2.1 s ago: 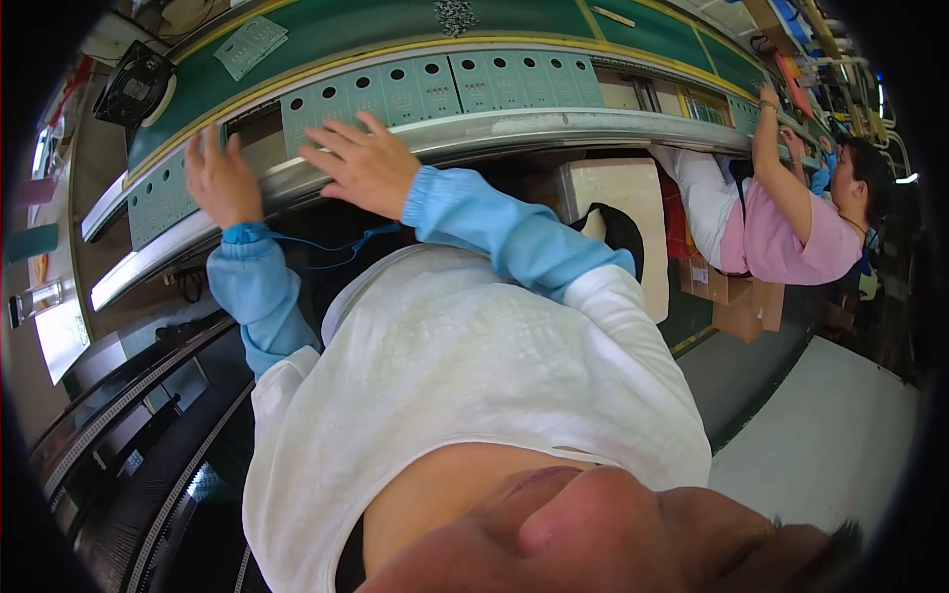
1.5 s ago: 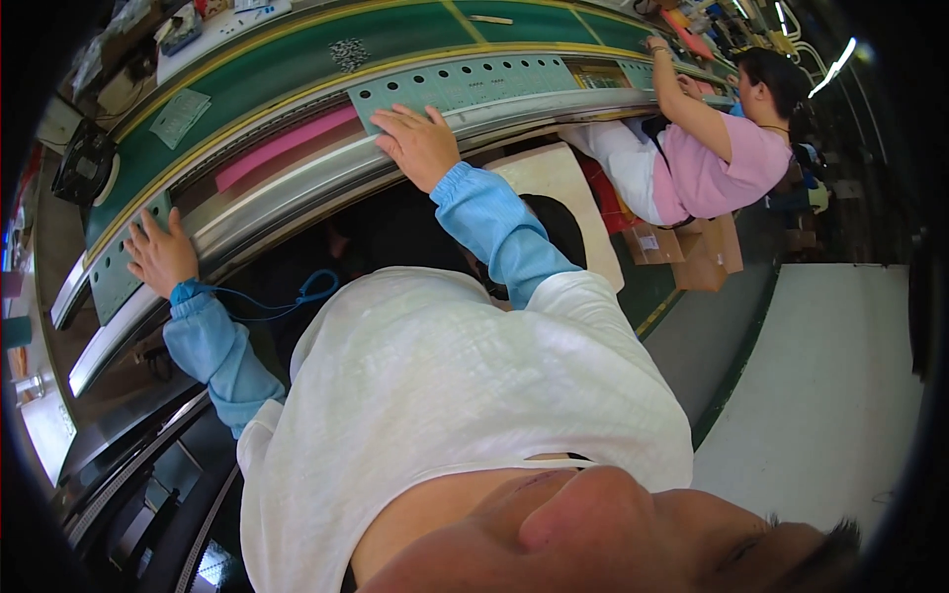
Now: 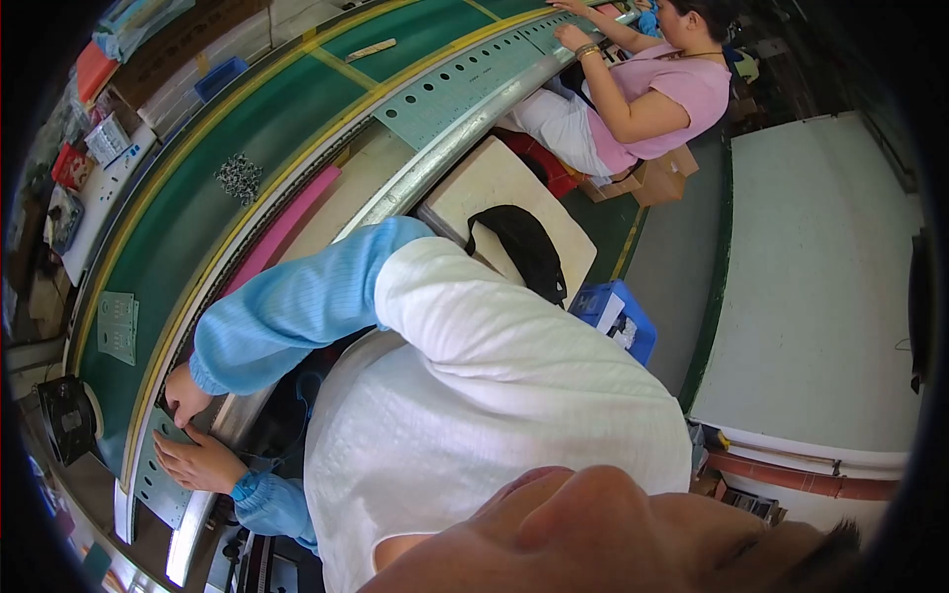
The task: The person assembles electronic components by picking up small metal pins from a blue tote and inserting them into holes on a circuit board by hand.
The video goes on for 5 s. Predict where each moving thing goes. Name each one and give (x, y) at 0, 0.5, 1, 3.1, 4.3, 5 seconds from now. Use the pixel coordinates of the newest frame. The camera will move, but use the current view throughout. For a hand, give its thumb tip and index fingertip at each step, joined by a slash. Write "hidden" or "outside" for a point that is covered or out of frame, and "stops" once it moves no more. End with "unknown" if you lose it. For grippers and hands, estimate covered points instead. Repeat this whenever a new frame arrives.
green circuit board panel: (168, 468) (173, 461) (169, 456) (286, 245) (310, 212) (310, 212)
green circuit board panel: hidden hidden hidden (192, 385) (203, 361) (203, 361)
left hand: (181, 423)/(154, 430) (156, 462)/(139, 477) (152, 473)/(139, 491) (230, 381)/(197, 374) (245, 186)/(233, 181) (233, 180)/(227, 179)
right hand: (186, 429)/(183, 415) (175, 428)/(186, 425) (173, 418)/(182, 426) (327, 173)/(322, 178) (255, 161)/(256, 155) (264, 145)/(267, 139)

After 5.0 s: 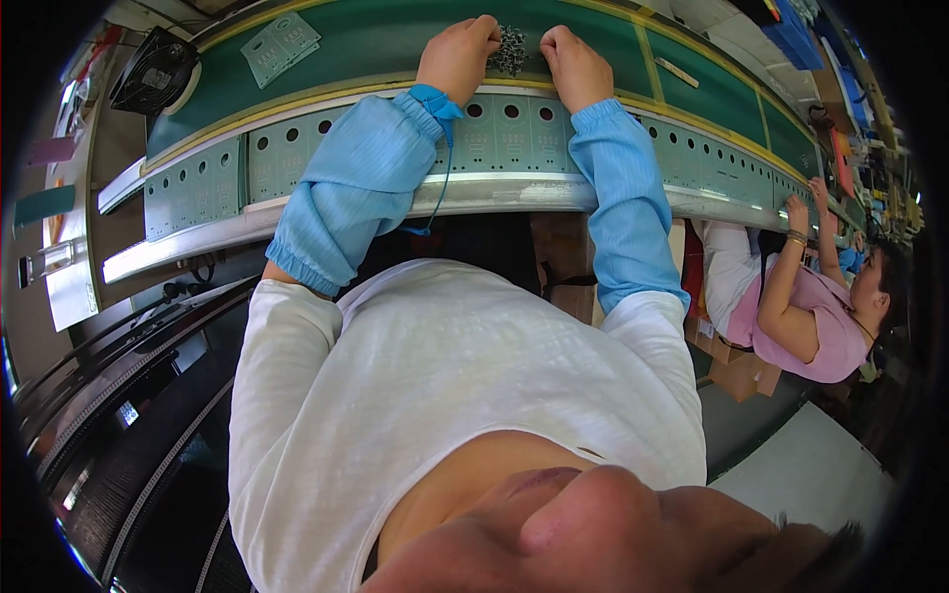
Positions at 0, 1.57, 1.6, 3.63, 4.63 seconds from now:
bunch of small metal pins: (494, 37) (495, 41) (495, 40) (427, 112) (434, 115)
bunch of small metal pins: (546, 44) (539, 45) (537, 44) (486, 131) (486, 134)
left hand: (496, 44)/(492, 39) (495, 45)/(496, 37) (496, 46)/(497, 38) (423, 113)/(436, 111) (426, 116)/(439, 110)
right hand: (542, 47)/(548, 45) (543, 49)/(539, 39) (543, 50)/(539, 40) (490, 139)/(486, 133) (489, 140)/(486, 135)

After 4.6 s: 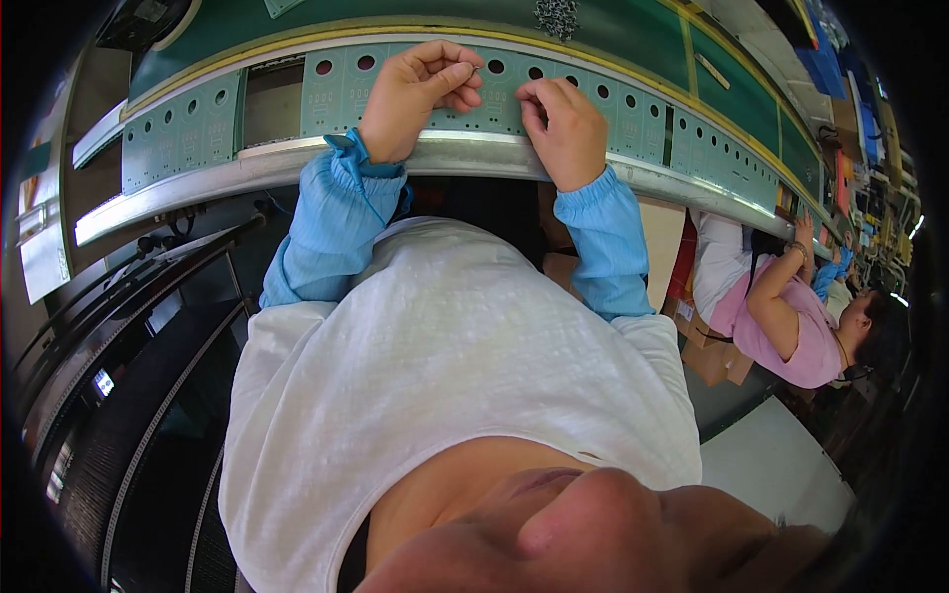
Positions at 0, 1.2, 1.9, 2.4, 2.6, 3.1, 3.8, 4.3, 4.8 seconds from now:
bunch of small metal pins: (474, 68) (476, 75) (483, 80) stops
left hand: (466, 67)/(479, 64) (473, 74)/(477, 71) (489, 88)/(484, 83) stops
right hand: (525, 103)/(524, 98) (528, 108)/(529, 97) (539, 108)/(533, 94) (537, 107)/(528, 95) (529, 103)/(528, 94) (525, 99)/(530, 98) (542, 110)/(528, 95) (573, 14)/(580, 16) (581, 15)/(581, 11)

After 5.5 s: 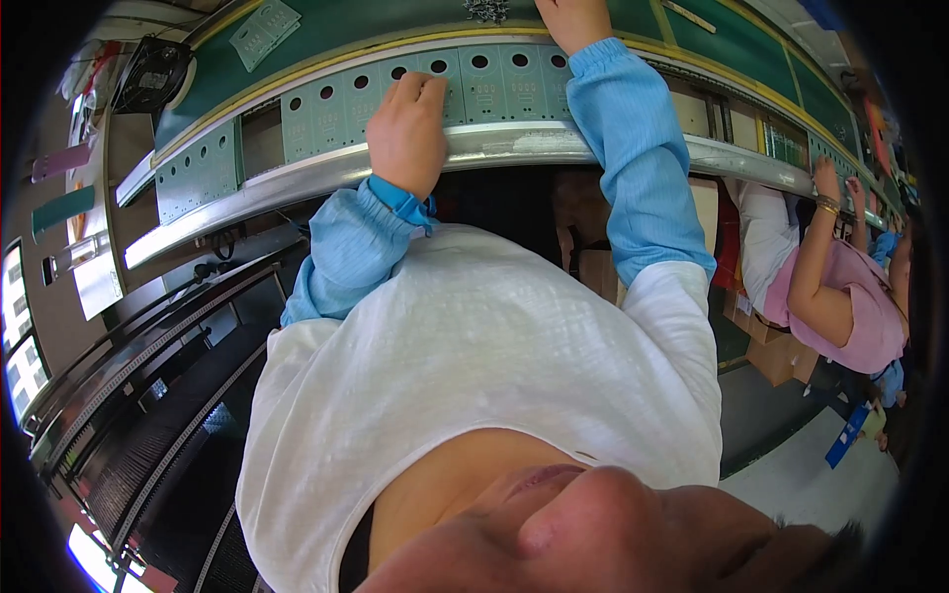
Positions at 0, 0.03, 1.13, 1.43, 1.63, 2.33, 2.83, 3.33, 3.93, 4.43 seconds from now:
left hand: (432, 107)/(442, 91) (427, 109)/(441, 89) (481, 9)/(470, 6) (478, 14)/(475, 7) (475, 14)/(478, 8) (475, 8)/(472, 6) outside outside outside outside
right hand: outside outside (537, 37)/(531, 29) (510, 84)/(504, 76) (497, 90)/(489, 87) (491, 91)/(489, 87) (493, 89)/(491, 86) (494, 93)/(494, 84) (496, 91)/(497, 88) (498, 93)/(487, 86)

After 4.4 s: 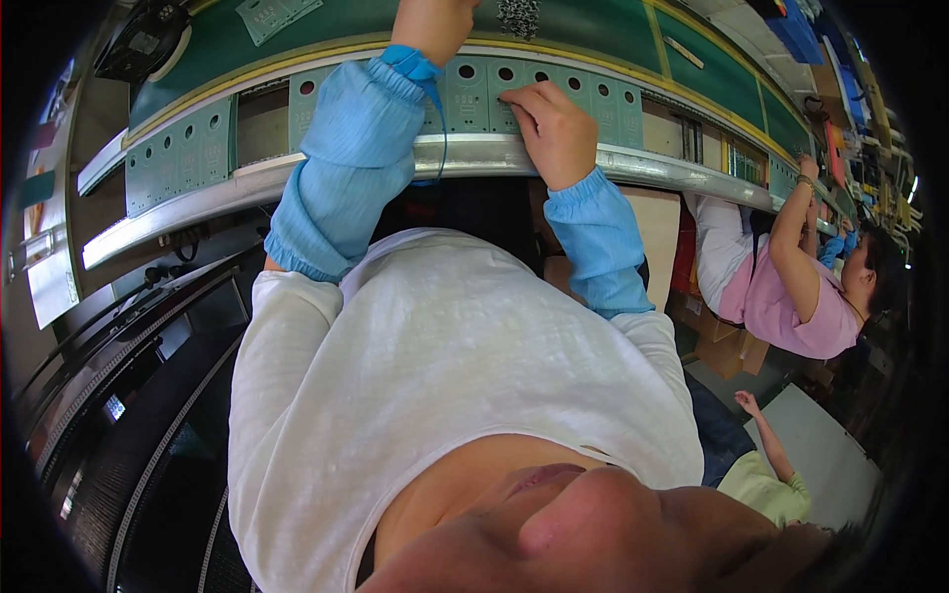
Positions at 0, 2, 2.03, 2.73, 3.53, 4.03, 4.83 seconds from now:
left hand: outside (458, 96)/(455, 94) (458, 95)/(454, 94) (449, 106)/(456, 95) (442, 125)/(467, 98) (464, 50)/(475, 45) (504, 14)/(502, 7)
right hand: (515, 107)/(506, 99) (533, 23)/(537, 26) (533, 22)/(536, 26) (548, 17)/(546, 18) (552, 18)/(549, 16) (526, 119)/(505, 99) (520, 98)/(515, 93)

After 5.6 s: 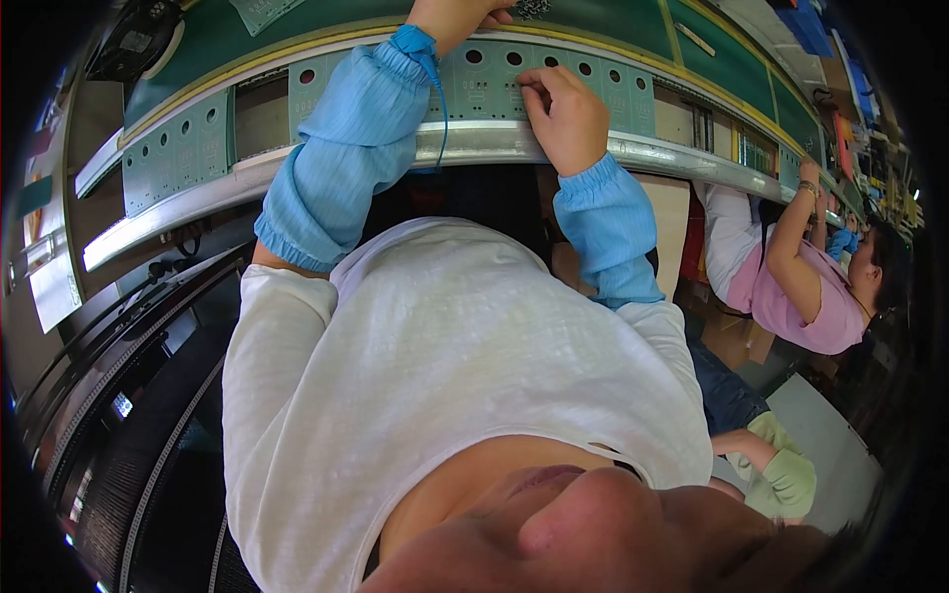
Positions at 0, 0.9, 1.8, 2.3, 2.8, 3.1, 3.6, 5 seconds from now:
left hand: outside/(512, 0) (433, 9)/(436, 15) (458, 78)/(452, 75) (459, 83)/(456, 79) (461, 76)/(453, 75) (453, 90)/(458, 83) (433, 113)/(465, 79) (522, 2)/outside
right hand: (524, 91)/(524, 85) (534, 98)/(525, 82) (537, 9)/(542, 8) (539, 4)/(548, 2) outside (556, 1)/(551, 0) (553, 1)/outside (550, 88)/(552, 80)

